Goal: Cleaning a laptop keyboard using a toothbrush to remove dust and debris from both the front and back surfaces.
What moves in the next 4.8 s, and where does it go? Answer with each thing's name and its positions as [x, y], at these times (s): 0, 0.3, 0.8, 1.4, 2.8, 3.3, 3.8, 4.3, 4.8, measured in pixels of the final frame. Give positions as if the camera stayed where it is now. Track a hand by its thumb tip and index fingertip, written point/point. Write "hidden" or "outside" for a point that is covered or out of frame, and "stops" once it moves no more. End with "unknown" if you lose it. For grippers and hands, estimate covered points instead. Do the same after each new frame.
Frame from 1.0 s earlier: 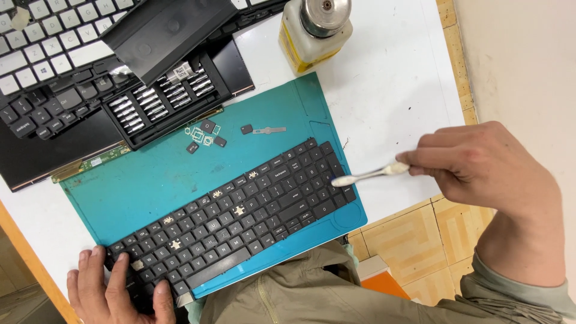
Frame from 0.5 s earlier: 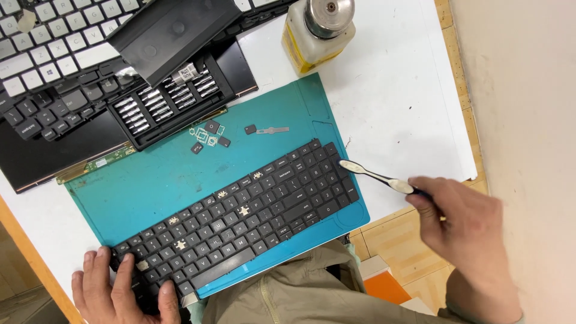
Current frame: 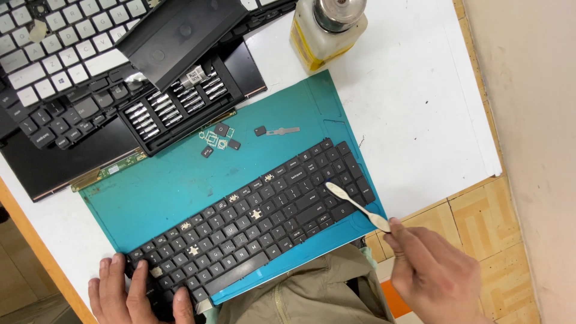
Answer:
white and blue toothbrush: [377, 221] [377, 222] [392, 195] [391, 206] [352, 243] [404, 195] [400, 186] [367, 192] [350, 195]
right hand: [390, 235]/[390, 227] [391, 238]/[389, 233] [404, 205]/[402, 206] [400, 216]/[403, 220] [366, 251]/[367, 245] [413, 205]/[417, 211] [407, 196]/[410, 197] [375, 205]/[376, 207] [360, 208]/[363, 201]

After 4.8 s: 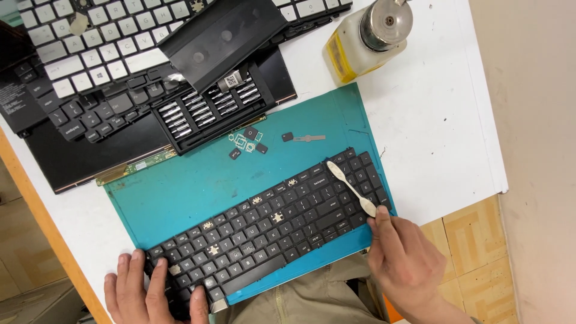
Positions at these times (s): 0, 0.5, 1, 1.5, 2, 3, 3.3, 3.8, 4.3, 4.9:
white and blue toothbrush: [366, 205] [394, 205] [386, 197] [428, 224] [387, 212] [371, 220] [343, 236] [319, 244] [301, 250] [292, 266]
left hand: [199, 282]/[162, 262] [198, 283]/[161, 262] [199, 284]/[159, 260] [199, 281]/[163, 258] [199, 286]/[164, 257] [200, 291]/[165, 262] [201, 291]/[155, 264] [202, 289]/[160, 262] [197, 292]/[156, 269] [194, 295]/[154, 269]
right hand: [376, 218]/[378, 212] [403, 221]/[408, 213] [398, 211]/[400, 205] [437, 236]/[438, 230] [391, 232]/[397, 228] [374, 236]/[382, 235] [356, 261]/[350, 246] [338, 271]/[314, 250] [326, 281]/[315, 252] [317, 289]/[306, 273]

